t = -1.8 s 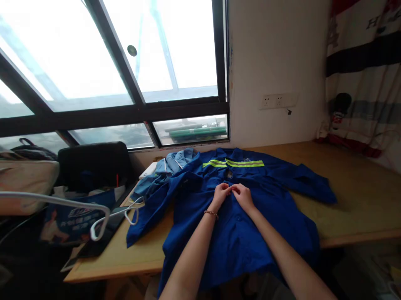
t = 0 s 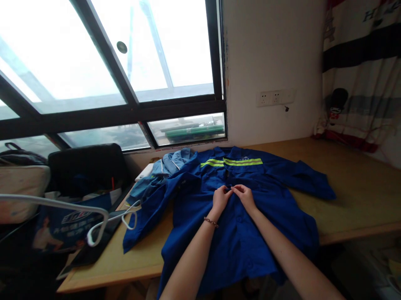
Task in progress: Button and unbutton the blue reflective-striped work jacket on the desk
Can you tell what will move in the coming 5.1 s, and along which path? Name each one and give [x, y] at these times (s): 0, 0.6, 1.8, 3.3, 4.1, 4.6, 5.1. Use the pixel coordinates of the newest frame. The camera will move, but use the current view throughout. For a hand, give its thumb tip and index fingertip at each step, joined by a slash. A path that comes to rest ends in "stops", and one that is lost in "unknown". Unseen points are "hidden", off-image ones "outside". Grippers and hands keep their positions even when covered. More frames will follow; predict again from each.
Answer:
left hand: [233, 190]/[230, 191] [236, 193]/[234, 192] [222, 188]/[219, 179] [230, 199]/[232, 199] [231, 199]/[229, 201] [235, 199]/[229, 202] [218, 189]/[214, 195]
right hand: [234, 188]/[233, 188] [238, 185]/[237, 186] [228, 203]/[228, 191] [232, 196]/[232, 195] [230, 197]/[230, 197] [232, 195]/[233, 195] [245, 185]/[246, 187]

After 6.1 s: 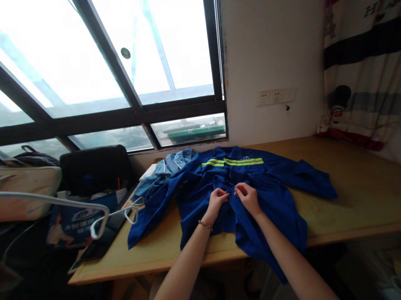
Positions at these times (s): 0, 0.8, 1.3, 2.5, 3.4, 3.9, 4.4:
blue work jacket with reflective stripes: [233, 193] [231, 195] [232, 194] [232, 195] [236, 204] [197, 192] [168, 182]
left hand: [230, 193]/[226, 194] [228, 195]/[226, 191] [228, 193]/[229, 195] [234, 199]/[230, 198] [238, 207]/[234, 193] unknown
right hand: [237, 189]/[236, 186] [231, 194]/[232, 195] [233, 193]/[231, 194] [231, 193]/[227, 196] [235, 199]/[224, 198] [270, 193]/[260, 189] [271, 227]/[264, 223]

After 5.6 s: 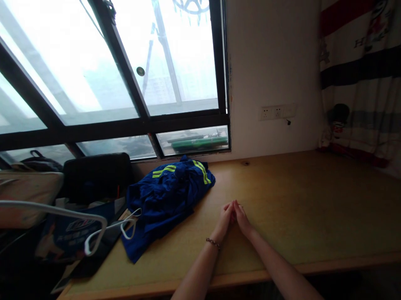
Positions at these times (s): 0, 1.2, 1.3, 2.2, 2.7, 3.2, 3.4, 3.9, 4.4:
right hand: [235, 201]/[232, 214] [229, 208]/[232, 223] stops

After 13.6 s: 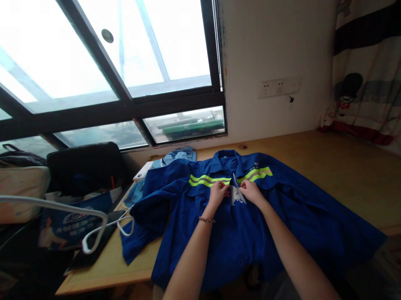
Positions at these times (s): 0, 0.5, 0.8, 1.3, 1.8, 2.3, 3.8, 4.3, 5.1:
left hand: [229, 187]/[227, 188] [233, 186]/[229, 187] [231, 185]/[229, 185] [226, 183]/[224, 183] [223, 183]/[222, 182] [225, 184]/[225, 183] [226, 188]/[220, 182] [226, 189]/[220, 181] [229, 186]/[224, 177]
right hand: [242, 189]/[242, 189] [232, 196]/[235, 194] [236, 190]/[235, 188] [230, 182]/[228, 181] [232, 184]/[230, 179] [231, 185]/[227, 183] [230, 187]/[227, 181] [231, 188]/[226, 180] [235, 187]/[233, 186]

